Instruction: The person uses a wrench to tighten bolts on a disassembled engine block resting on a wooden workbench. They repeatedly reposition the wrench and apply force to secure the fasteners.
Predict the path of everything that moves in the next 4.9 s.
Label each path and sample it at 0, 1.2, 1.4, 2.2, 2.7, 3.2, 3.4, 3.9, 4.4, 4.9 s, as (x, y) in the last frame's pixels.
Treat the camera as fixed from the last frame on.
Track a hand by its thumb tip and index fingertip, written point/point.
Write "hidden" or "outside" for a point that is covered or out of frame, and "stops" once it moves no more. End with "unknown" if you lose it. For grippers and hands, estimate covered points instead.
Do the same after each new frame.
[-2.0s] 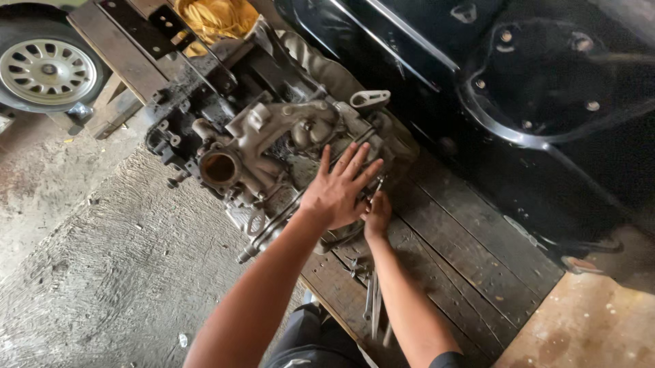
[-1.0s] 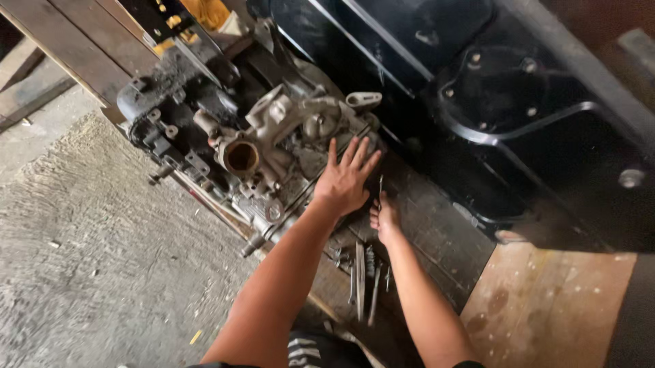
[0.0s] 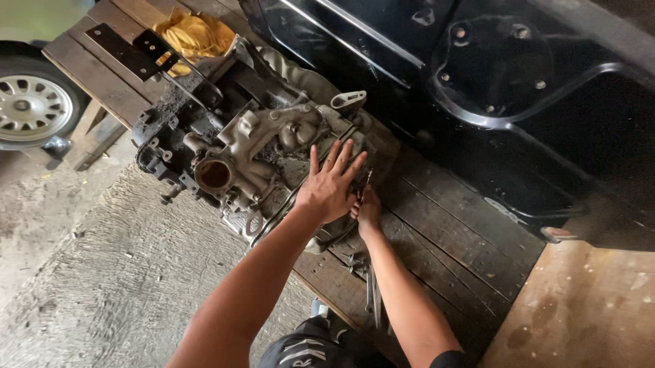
small silver wrench: (366, 185) (386, 182) (372, 189) (364, 188) (364, 187) (366, 187) (366, 187) (368, 190) (374, 189) (389, 160)
right hand: (369, 185)/(360, 197) (389, 186)/(383, 194) (374, 193)/(366, 201) (365, 191)/(357, 197) (365, 190)/(356, 195) (365, 192)/(356, 190) (367, 195)/(358, 190) (366, 195)/(361, 195) (375, 189)/(372, 193) (391, 162)/(386, 166)

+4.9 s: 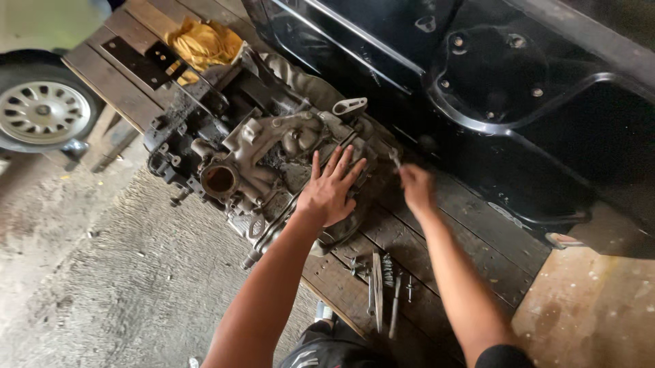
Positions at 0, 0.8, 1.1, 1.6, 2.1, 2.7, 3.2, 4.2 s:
small silver wrench: (398, 164) (367, 190) (371, 188) (397, 169) (377, 188) (366, 191) (379, 182) (369, 190)
right hand: (400, 166)/(395, 170) (369, 194)/(362, 199) (376, 188)/(368, 196) (402, 172)/(401, 173) (379, 194)/(372, 201) (369, 194)/(364, 199) (385, 182)/(384, 178) (371, 193)/(365, 201)

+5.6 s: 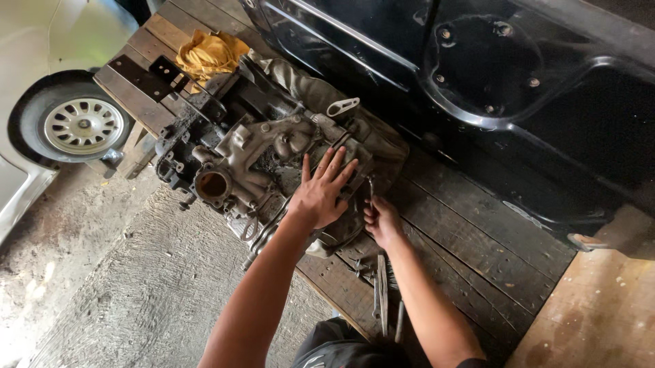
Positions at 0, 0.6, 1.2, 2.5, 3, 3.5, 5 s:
small silver wrench: (372, 192) (361, 192) (383, 182) (370, 190) (382, 173) (386, 196) (383, 180)
right hand: (375, 197)/(368, 202) (365, 196)/(356, 200) (391, 186)/(394, 188) (374, 189)/(369, 196) (387, 173)/(394, 168) (389, 199)/(387, 202) (392, 182)/(395, 178)

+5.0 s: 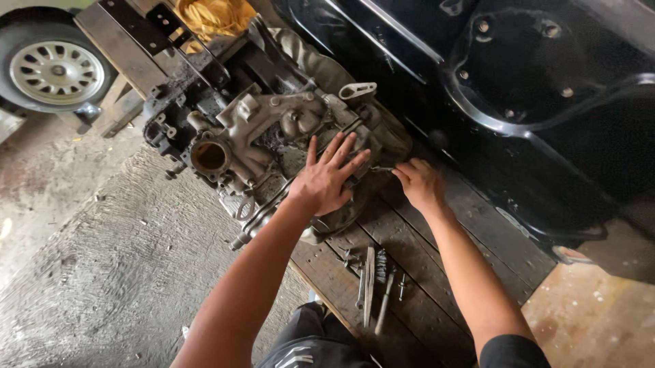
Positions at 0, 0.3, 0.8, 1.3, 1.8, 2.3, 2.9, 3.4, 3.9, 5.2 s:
small silver wrench: (388, 169) (398, 175) (383, 182) (383, 176) (389, 168) (397, 179) (381, 175) (385, 172) (410, 171) (379, 180)
left hand: (348, 192)/(369, 149) (350, 194)/(367, 148) (356, 196)/(371, 149) (357, 195)/(372, 148) (354, 194)/(372, 147) (358, 195)/(372, 143) (364, 187)/(368, 138) (364, 185)/(368, 139) (361, 189)/(367, 144) (358, 190)/(367, 142)
right hand: (396, 171)/(400, 167) (400, 181)/(395, 184) (385, 186)/(379, 189) (385, 178)/(380, 185) (394, 169)/(397, 164) (398, 185)/(393, 183) (382, 182)/(376, 181) (391, 174)/(390, 173) (416, 176)/(414, 174) (382, 182)/(376, 186)

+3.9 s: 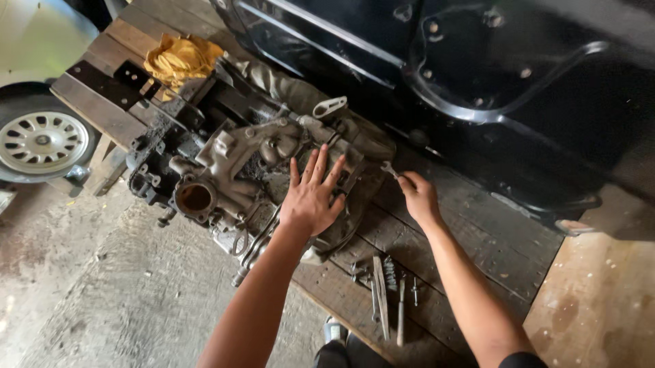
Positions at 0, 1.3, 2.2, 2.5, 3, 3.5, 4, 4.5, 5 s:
small silver wrench: (394, 174) (366, 188) (399, 173) (375, 193) (362, 194) (361, 192) (358, 192) (368, 186) (379, 166)
right hand: (400, 177)/(399, 176) (369, 189)/(365, 194) (407, 182)/(406, 179) (377, 200)/(372, 203) (365, 197)/(359, 202) (364, 195)/(356, 200) (359, 196)/(352, 202) (371, 187)/(369, 194) (385, 168)/(389, 163)

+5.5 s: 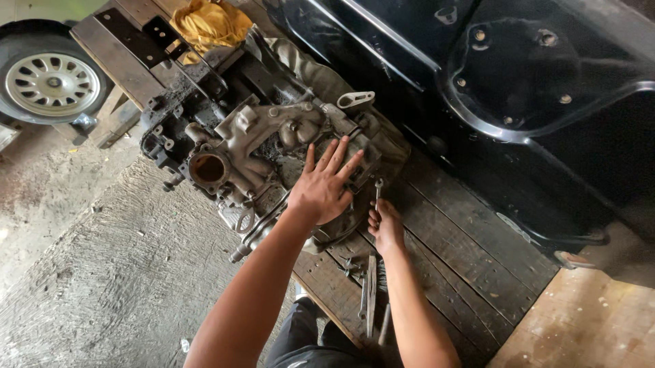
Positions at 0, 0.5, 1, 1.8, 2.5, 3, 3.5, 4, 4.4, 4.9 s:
small silver wrench: (378, 195) (371, 191) (375, 186) (409, 182) (376, 192) (376, 189) (423, 160) (379, 191) (371, 189) (365, 191)
right hand: (380, 200)/(374, 203) (374, 196)/(368, 199) (377, 189)/(372, 193) (410, 191)/(405, 193) (378, 197)/(371, 200) (379, 190)/(372, 195) (432, 164)/(432, 161) (383, 200)/(377, 201) (372, 196)/(367, 197) (369, 194)/(362, 196)

